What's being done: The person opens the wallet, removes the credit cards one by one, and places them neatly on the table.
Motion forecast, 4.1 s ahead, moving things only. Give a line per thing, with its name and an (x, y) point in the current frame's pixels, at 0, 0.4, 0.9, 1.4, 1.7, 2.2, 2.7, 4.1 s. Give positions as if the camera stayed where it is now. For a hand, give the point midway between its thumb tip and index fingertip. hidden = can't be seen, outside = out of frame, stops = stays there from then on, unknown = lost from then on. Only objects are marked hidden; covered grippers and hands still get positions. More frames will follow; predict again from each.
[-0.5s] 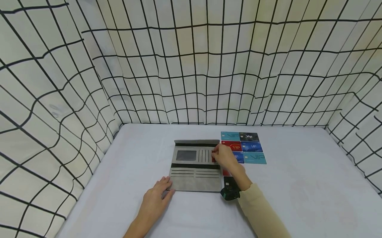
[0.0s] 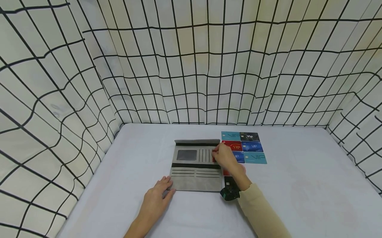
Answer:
red VIP card: (214, 156) (214, 156) (214, 156) (215, 156) (217, 156) (218, 155) (220, 155) (232, 152)
right hand: (206, 151) (206, 150) (207, 150) (209, 150) (211, 150) (213, 150) (216, 151) (231, 147)

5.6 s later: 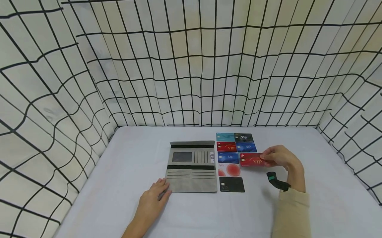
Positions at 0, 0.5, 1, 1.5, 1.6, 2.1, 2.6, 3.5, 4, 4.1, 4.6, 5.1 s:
red VIP card: (252, 159) (253, 167) (253, 169) (252, 170) (252, 170) (252, 170) (251, 171) (248, 174) stops
right hand: (253, 156) (252, 161) (253, 165) (253, 166) (253, 166) (253, 167) (253, 167) (242, 149) (227, 148) (224, 147) (215, 148) (207, 151)

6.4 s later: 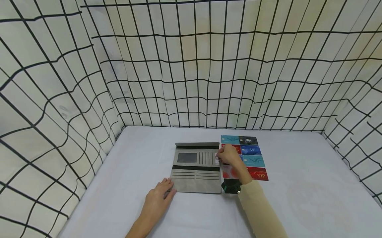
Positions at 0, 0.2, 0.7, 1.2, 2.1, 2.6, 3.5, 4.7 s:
white card: (217, 159) (219, 159) (219, 158) (222, 158) (226, 157) (232, 155) (255, 166) (262, 186)
right hand: (209, 155) (212, 154) (212, 154) (216, 155) (225, 154) (232, 152) (255, 163) (261, 182)

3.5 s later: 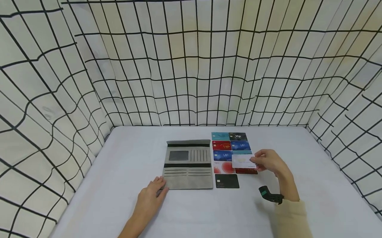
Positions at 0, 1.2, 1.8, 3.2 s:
white card: (244, 161) (251, 180) stops
right hand: (244, 158) (251, 176) stops

